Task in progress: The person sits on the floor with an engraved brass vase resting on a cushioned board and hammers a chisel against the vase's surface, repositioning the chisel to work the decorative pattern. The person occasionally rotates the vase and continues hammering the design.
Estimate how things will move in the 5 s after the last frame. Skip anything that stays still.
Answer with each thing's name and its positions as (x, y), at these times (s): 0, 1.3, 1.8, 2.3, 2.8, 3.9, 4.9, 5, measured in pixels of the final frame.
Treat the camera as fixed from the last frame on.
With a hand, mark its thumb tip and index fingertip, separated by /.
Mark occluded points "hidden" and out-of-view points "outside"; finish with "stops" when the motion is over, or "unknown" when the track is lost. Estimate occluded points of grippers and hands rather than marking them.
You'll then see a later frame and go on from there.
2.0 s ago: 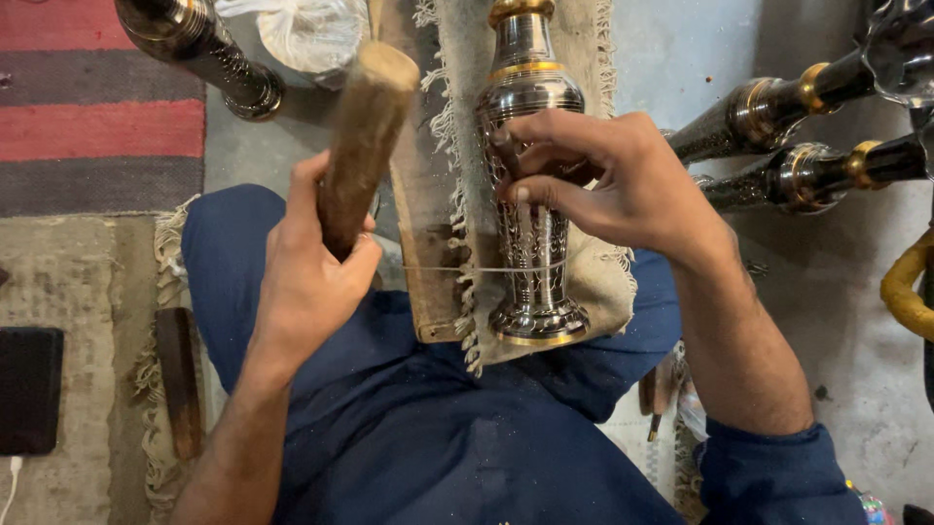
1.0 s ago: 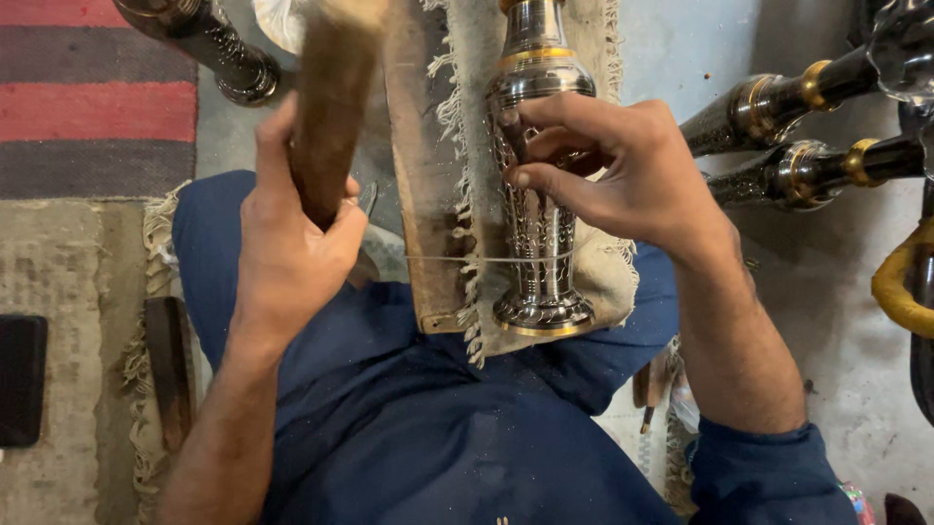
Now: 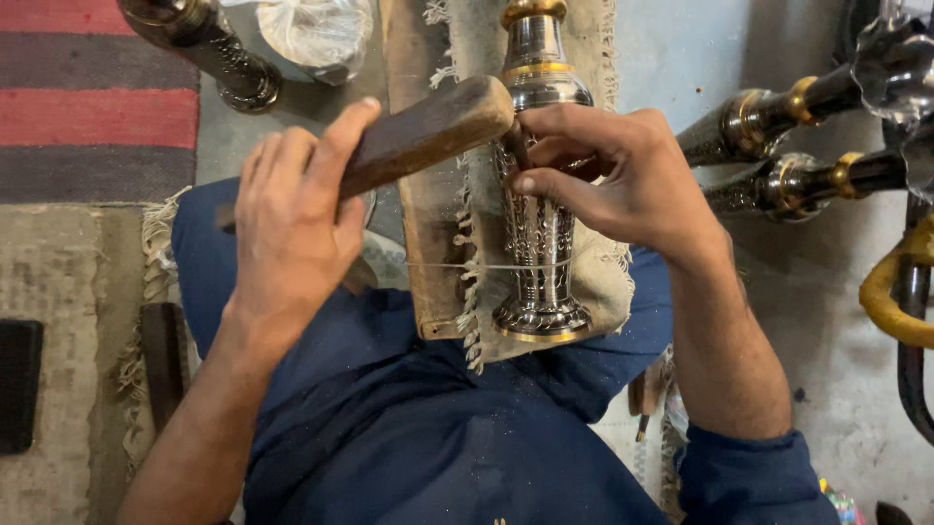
wooden mallet stick: (372, 156) (381, 161) (365, 248) (344, 259) (344, 259) (344, 259) (335, 237) (324, 216)
small metal chisel with red tip: (518, 149) (541, 145) (609, 158) hidden hidden (719, 147) (493, 115) (490, 116)
engraved dark brass vase with gold bands: (540, 166) (540, 166) (540, 166) (540, 166) (540, 166) (517, 114) (533, 101) (533, 101)
left hand: (353, 199)/(366, 107) (371, 204)/(393, 111) (404, 261)/(404, 177) (623, 502)/(729, 494) outside (580, 332)/(596, 322) (339, 273)/(319, 231) (346, 267)/(325, 219)
right hand: (527, 179)/(523, 123) (556, 174)/(546, 123) (570, 191)/(605, 138) (594, 179)/(599, 160) (603, 201)/(607, 164) (717, 144)/(726, 113) (506, 147)/(487, 78) (506, 156)/(491, 85)

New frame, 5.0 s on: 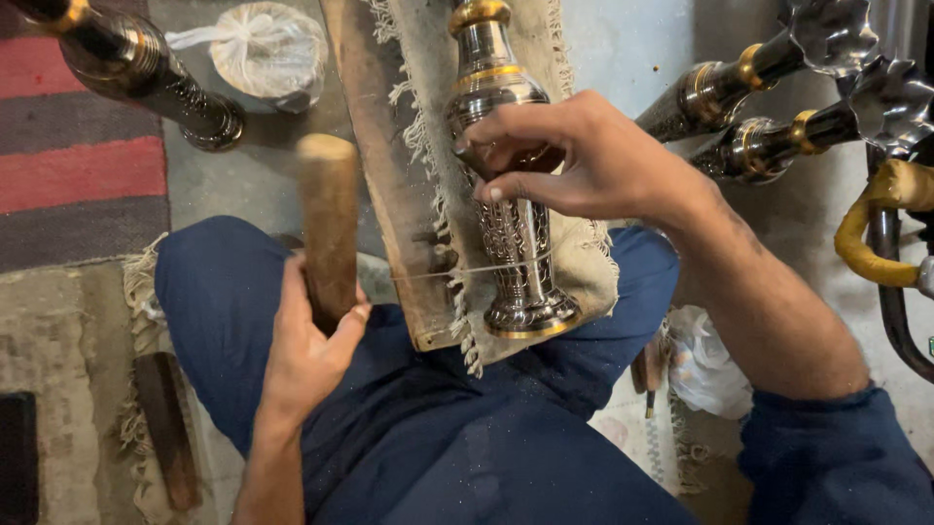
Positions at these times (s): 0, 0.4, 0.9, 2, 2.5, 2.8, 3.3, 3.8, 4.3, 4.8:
wooden mallet stick: (330, 255) (337, 235) (358, 214) (337, 166) (354, 179) (324, 159) (346, 186) (324, 202) (338, 161) (330, 160)
small metal chisel with red tip: (476, 165) (484, 168) (489, 170) (486, 153) (486, 146) (480, 139) (465, 138) (466, 123) stops
left hand: (365, 303)/(340, 264) (360, 278)/(329, 213) (363, 253)/(336, 160) (338, 215)/(311, 113) (326, 210)/(316, 116) (330, 204)/(272, 84) (325, 222)/(311, 118) (343, 244)/(294, 165) (340, 229)/(299, 128) (324, 194)/(275, 97)
right hand: (494, 196)/(473, 140) (497, 201)/(471, 144) (505, 201)/(478, 145) (509, 175)/(475, 129) (507, 169)/(476, 137) (502, 171)/(468, 116) (491, 168)/(458, 112) (488, 159)/(457, 93) (490, 159)/(460, 95) (499, 150)/(466, 87)

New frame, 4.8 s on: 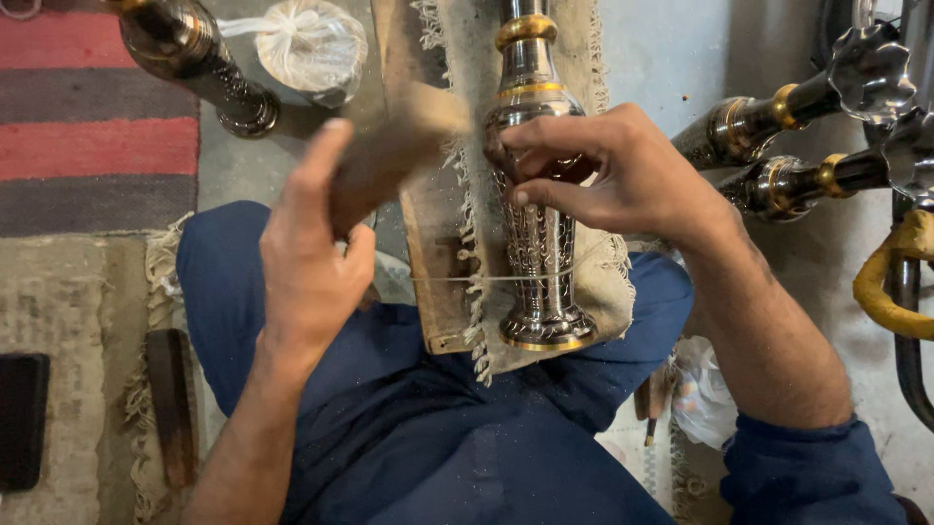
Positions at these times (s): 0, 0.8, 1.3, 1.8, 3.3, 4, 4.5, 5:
wooden mallet stick: (365, 178) (377, 170) (335, 151) (364, 154) (477, 120) (546, 25) outside (544, 5)
small metal chisel with red tip: (505, 166) (509, 158) (510, 153) (504, 139) (636, 120) (668, 98) (660, 92) (657, 93)
left hand: (363, 217)/(338, 138) (357, 204)/(361, 121) (366, 198)/(312, 103) (371, 215)/(344, 109) (448, 197)/(456, 103) (484, 105)/outside (533, 73)/outside (484, 44)/outside
right hand: (527, 194)/(503, 137) (530, 187)/(504, 135) (528, 183)/(503, 134) (519, 168)/(500, 111) (627, 151)/(639, 92) (651, 131)/(672, 68) (644, 128)/(660, 68) (644, 124)/(661, 71)

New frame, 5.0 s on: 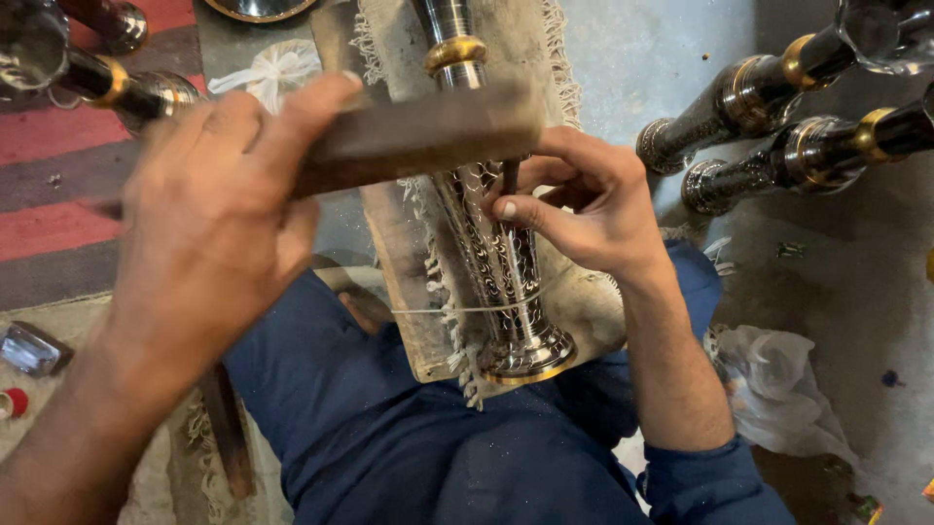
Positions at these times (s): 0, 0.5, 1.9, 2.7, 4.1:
wooden mallet stick: (336, 152) (321, 116) (330, 309) (219, 334) (22, 119)
small metal chisel with red tip: (511, 176) (512, 171) (615, 172) (507, 209) (335, 176)
engraved dark brass vase with gold bands: (485, 195) (485, 195) (485, 195) (456, 183) (459, 182)
left hand: (296, 191)/(335, 82) (321, 196)/(318, 55) (343, 341)/(338, 263) (473, 411)/(485, 401) (31, 177)/outside
right hand: (505, 206)/(508, 156) (508, 205)/(508, 141) (602, 184)/(615, 147) (490, 220)/(519, 173) (329, 191)/(327, 137)

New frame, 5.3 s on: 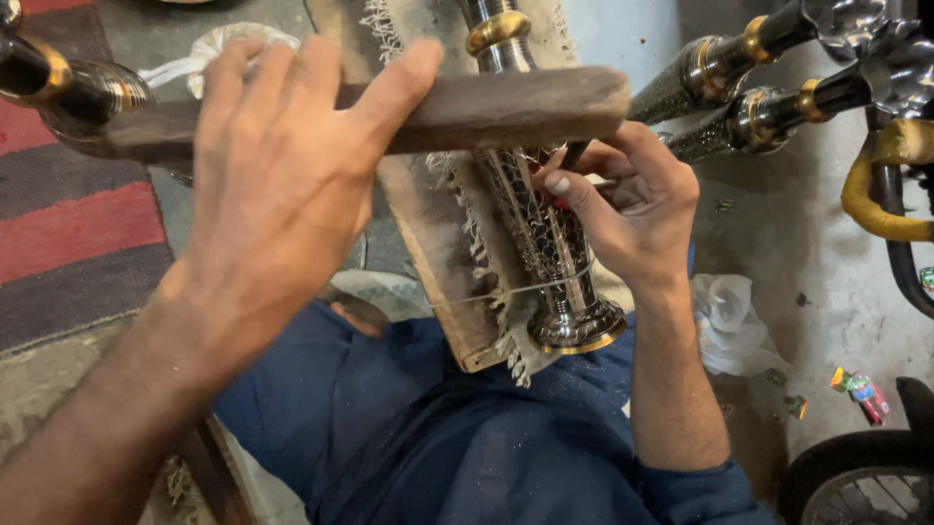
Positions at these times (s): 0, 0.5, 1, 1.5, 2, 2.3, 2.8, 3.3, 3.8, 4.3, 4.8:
wooden mallet stick: (358, 120) (409, 84) (380, 120) (425, 150) (409, 72) (379, 61) (495, 41) (443, 59) (481, 33) (502, 12) (409, 64)
small metal chisel with red tip: (571, 159) (574, 158) (574, 160) (614, 139) (613, 143) (624, 140) (621, 127) (615, 128) (625, 120) (625, 124) (624, 128)
left hand: (372, 146)/(429, 32) (385, 142)/(420, 7) (356, 143)/(421, 34) (434, 220)/(415, 145) (417, 90)/outside (397, 71)/outside (451, 119)/outside (429, 71)/outside (456, 78)/outside (423, 63)/outside (395, 76)/outside
right hand: (556, 174)/(573, 119) (559, 176)/(579, 122) (562, 180)/(592, 116) (591, 154)/(621, 112) (590, 163)/(617, 120) (605, 153)/(636, 110) (597, 145)/(632, 99) (598, 140)/(628, 102) (604, 141)/(633, 92) (602, 144)/(628, 99) (603, 150)/(630, 103)

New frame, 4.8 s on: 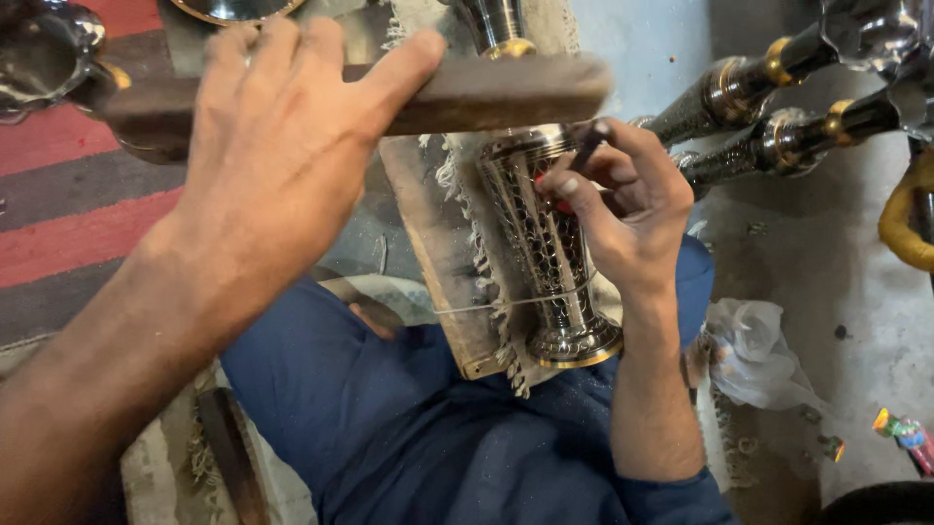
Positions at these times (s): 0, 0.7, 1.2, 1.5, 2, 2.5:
wooden mallet stick: (358, 102) (416, 122) (446, 97) (449, 114) (446, 118) (454, 73)
small metal chisel with red tip: (582, 157) (587, 160) (588, 163) (592, 159) (599, 159) (601, 155)
left hand: (351, 111)/(431, 22) (391, 189)/(400, 74) (386, 174)/(450, 70) (427, 152)/(481, 40) (421, 145)/(477, 39) (419, 150)/(472, 27)
right hand: (563, 177)/(587, 134) (573, 178)/(588, 133) (575, 182)/(588, 133) (581, 180)/(601, 124) (587, 177)/(596, 126) (595, 176)/(599, 123)

